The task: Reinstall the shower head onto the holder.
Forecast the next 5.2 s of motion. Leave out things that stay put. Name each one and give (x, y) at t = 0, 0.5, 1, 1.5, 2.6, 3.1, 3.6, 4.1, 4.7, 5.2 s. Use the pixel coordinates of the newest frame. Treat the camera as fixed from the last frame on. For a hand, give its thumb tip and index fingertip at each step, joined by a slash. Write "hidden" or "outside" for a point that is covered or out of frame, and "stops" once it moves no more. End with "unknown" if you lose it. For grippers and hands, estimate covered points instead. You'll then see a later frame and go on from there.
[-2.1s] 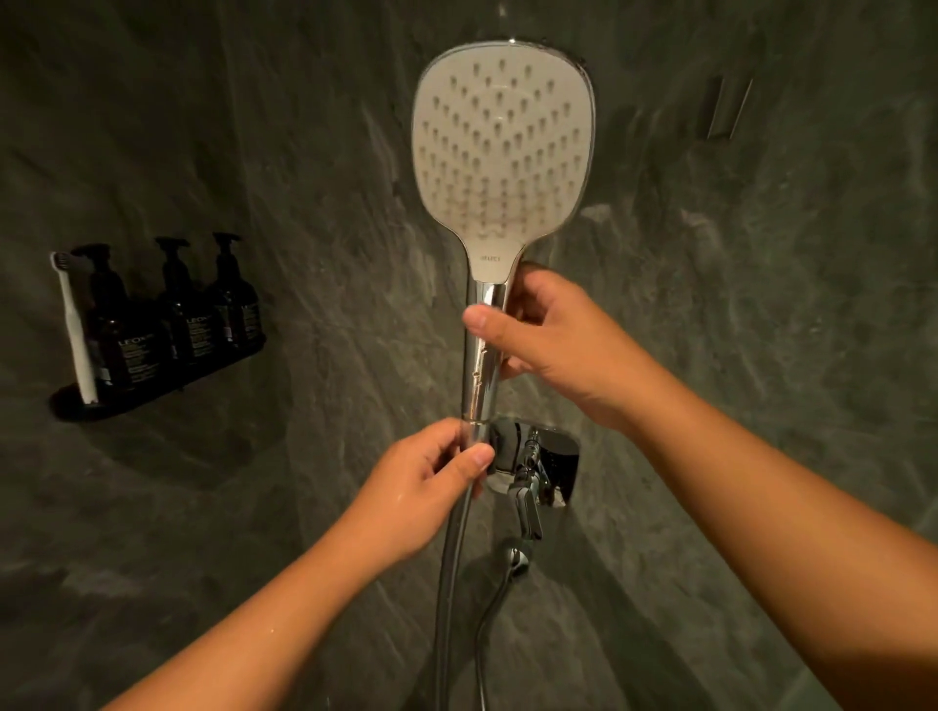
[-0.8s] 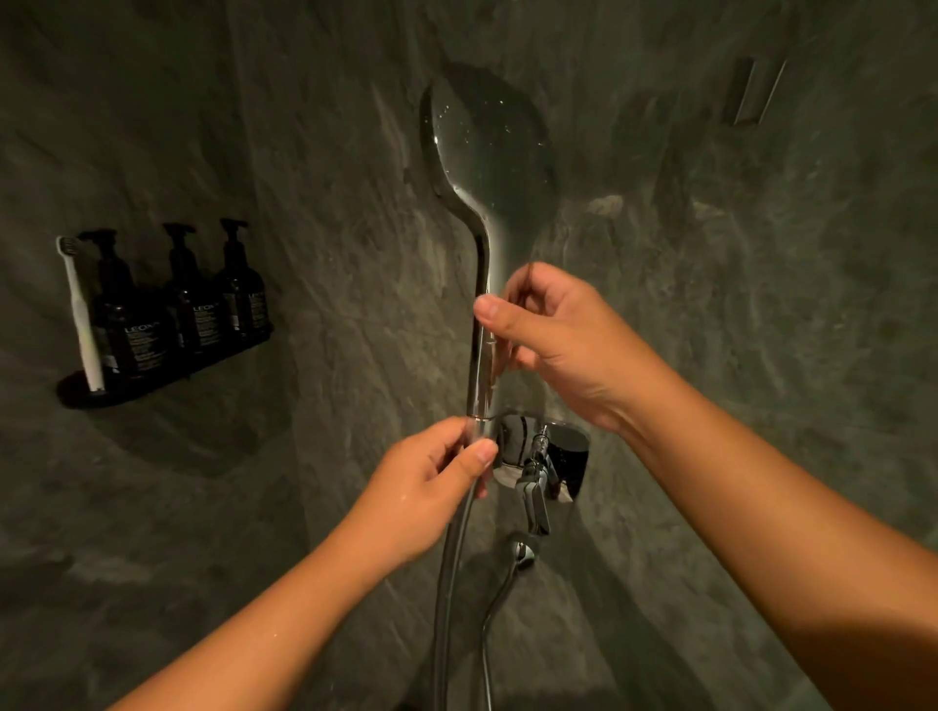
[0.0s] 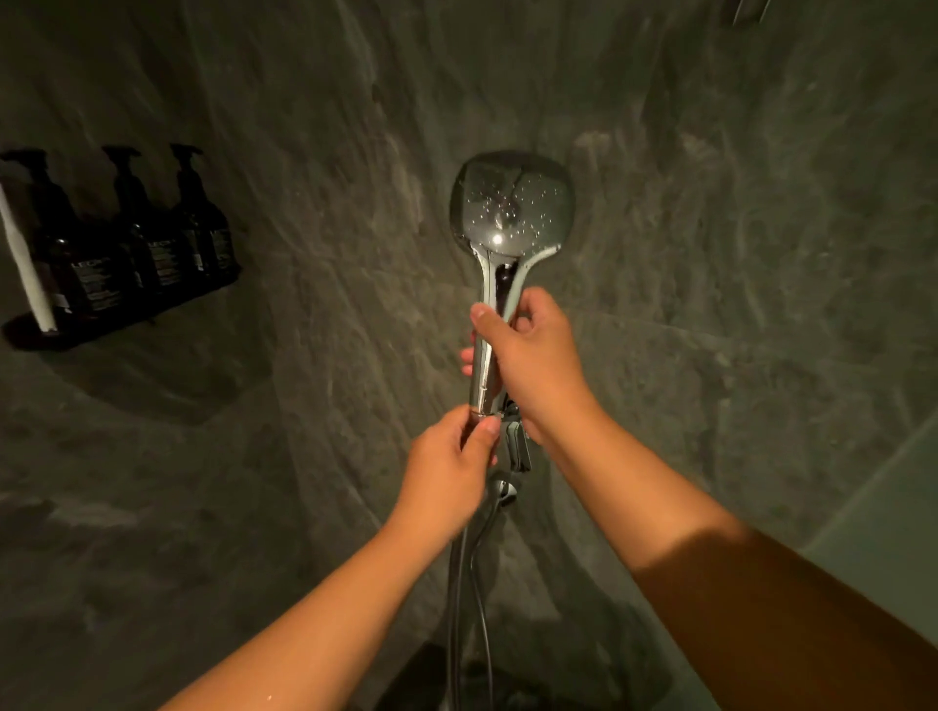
chrome handheld shower head: (506, 257) (596, 321) (628, 424) (624, 419) (514, 395) (441, 417) (475, 443) (623, 341) (651, 347) (633, 338)
chrome faucet lever: (517, 447) (517, 447) (521, 440) (515, 428) (515, 442) stops
left hand: (490, 418)/(492, 443) (572, 476)/(572, 475) (520, 444)/(519, 461) (515, 431)/(525, 452) (392, 516)/(382, 509) (343, 571)/(320, 553) (354, 567)/(329, 552) (444, 521)/(427, 505) (512, 498)/(495, 482) (517, 464)/(508, 463)
right hand: (477, 309)/(493, 316) (581, 349)/(591, 369) (642, 437)/(627, 478) (636, 435)/(628, 474) (525, 411)/(525, 450) (456, 436)/(463, 469) (487, 447)/(509, 493) (630, 357)/(625, 397) (667, 362)/(657, 409) (647, 353)/(635, 392)

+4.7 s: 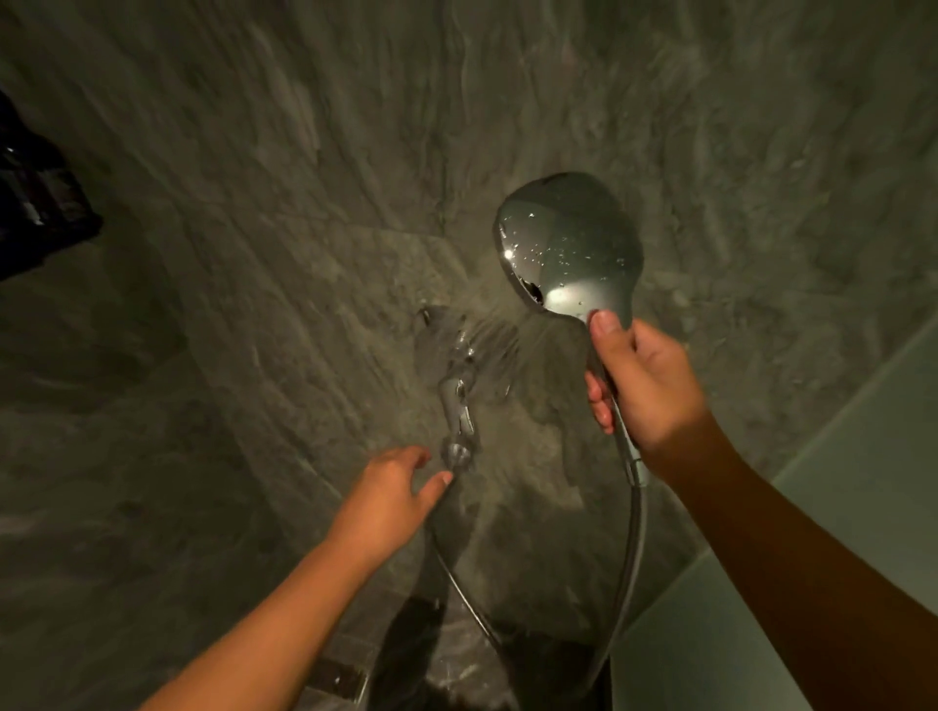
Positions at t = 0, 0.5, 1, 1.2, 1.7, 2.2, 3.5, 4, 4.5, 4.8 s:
chrome handheld shower head: (586, 290) (567, 280) (550, 285) (540, 290) (522, 305) (507, 280) outside hidden hidden hidden
chrome faucet lever: (456, 403) (456, 403) (453, 398) (454, 399) (457, 405) (455, 368) (455, 368) hidden hidden hidden
left hand: (446, 473)/(429, 455) (459, 430)/(448, 430) (466, 415)/(459, 417) (467, 416)/(458, 413) (467, 417)/(461, 415) (469, 307)/(483, 280) (551, 126)/(521, 57) (531, 52)/outside (537, 86)/outside (541, 76)/outside
right hand: (602, 309)/(597, 365) (582, 298)/(573, 346) (566, 300)/(562, 357) (556, 304)/(553, 362) (540, 317)/(534, 370) (534, 274)/(519, 344) (590, 155)/(584, 127) outside outside outside

